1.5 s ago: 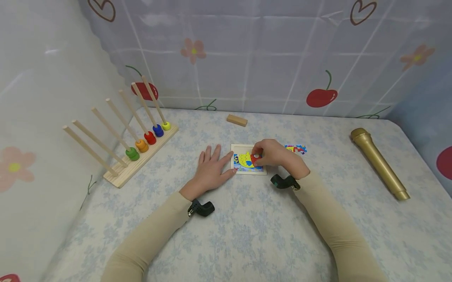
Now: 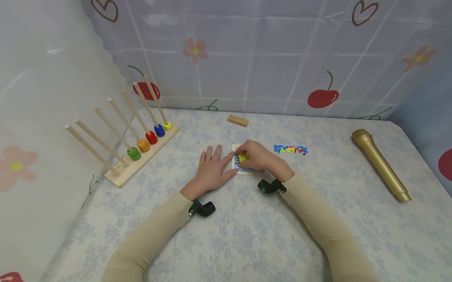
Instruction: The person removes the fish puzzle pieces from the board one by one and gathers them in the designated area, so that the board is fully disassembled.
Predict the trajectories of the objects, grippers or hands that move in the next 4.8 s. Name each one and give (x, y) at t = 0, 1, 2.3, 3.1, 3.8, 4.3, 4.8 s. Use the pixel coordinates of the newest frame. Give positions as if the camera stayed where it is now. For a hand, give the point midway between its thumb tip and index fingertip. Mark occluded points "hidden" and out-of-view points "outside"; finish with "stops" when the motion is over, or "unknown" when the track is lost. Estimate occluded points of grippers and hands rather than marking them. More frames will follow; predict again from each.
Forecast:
blue and yellow puzzle piece with fish eye: (240, 159) (240, 158) (243, 155) (279, 158) stops
right hand: (239, 160) (239, 159) (245, 154) (282, 156) (284, 155) (284, 160) (284, 160)

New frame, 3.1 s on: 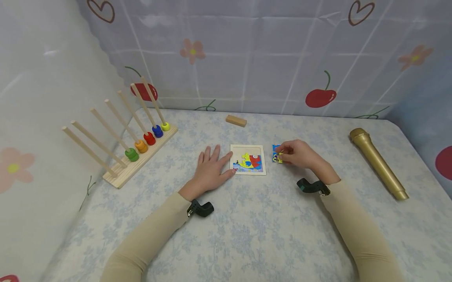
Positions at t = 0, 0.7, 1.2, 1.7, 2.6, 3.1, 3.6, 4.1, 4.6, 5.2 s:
right hand: (280, 155) (283, 155) (282, 159) (282, 159) (283, 160) (283, 160) (278, 158) (249, 156) (245, 159) (245, 158)

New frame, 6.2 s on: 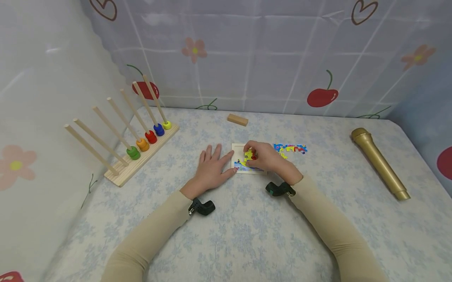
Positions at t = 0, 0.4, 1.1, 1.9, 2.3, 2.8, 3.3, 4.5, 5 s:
yellow fish body puzzle piece: (249, 156) (249, 156) (248, 154) (278, 148) (290, 151) (290, 155) stops
right hand: (247, 159) (247, 159) (247, 153) (278, 149) (292, 152) (294, 154) stops

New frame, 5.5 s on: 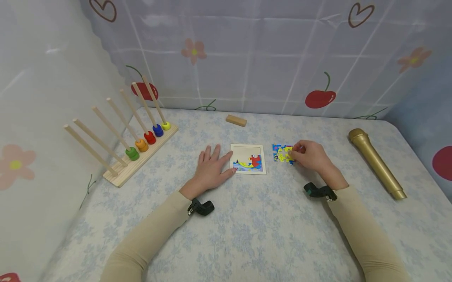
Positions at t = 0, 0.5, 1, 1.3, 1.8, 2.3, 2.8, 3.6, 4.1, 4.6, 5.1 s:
red and blue fish tail puzzle piece: (256, 160) (256, 160) (256, 159) (256, 159) (256, 159) (257, 159) (256, 159) (257, 157) (274, 151) (297, 152) (299, 155)
right hand: (293, 153) (266, 150) (255, 158) (255, 159) (255, 161) (255, 160) (256, 158) (259, 156) (276, 149) (298, 151) (302, 155)

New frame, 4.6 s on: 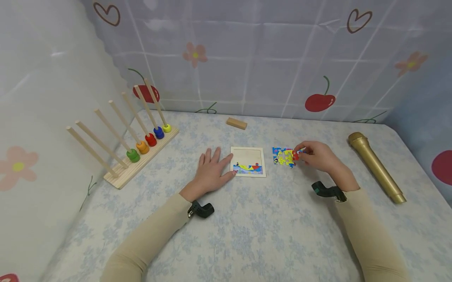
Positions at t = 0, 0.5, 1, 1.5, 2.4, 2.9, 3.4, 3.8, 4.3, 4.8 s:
right hand: (298, 154) (301, 157) (300, 159) (302, 159) (304, 158) (304, 158) (294, 156) (259, 158) (239, 166) (238, 166)

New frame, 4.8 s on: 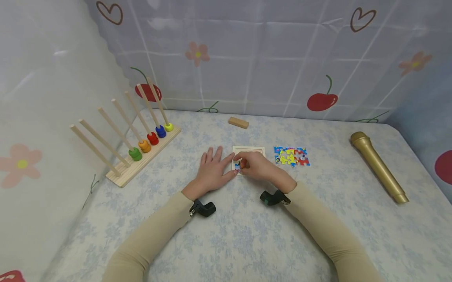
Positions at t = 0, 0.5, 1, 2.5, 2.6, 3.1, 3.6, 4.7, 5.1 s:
light blue corner puzzle piece: (239, 167) (240, 167) (241, 166) (243, 162) (246, 159) (278, 153) (282, 167) stops
right hand: (240, 165) (240, 165) (241, 167) (244, 162) (247, 160) (277, 154) (286, 165) (284, 169) (284, 169)

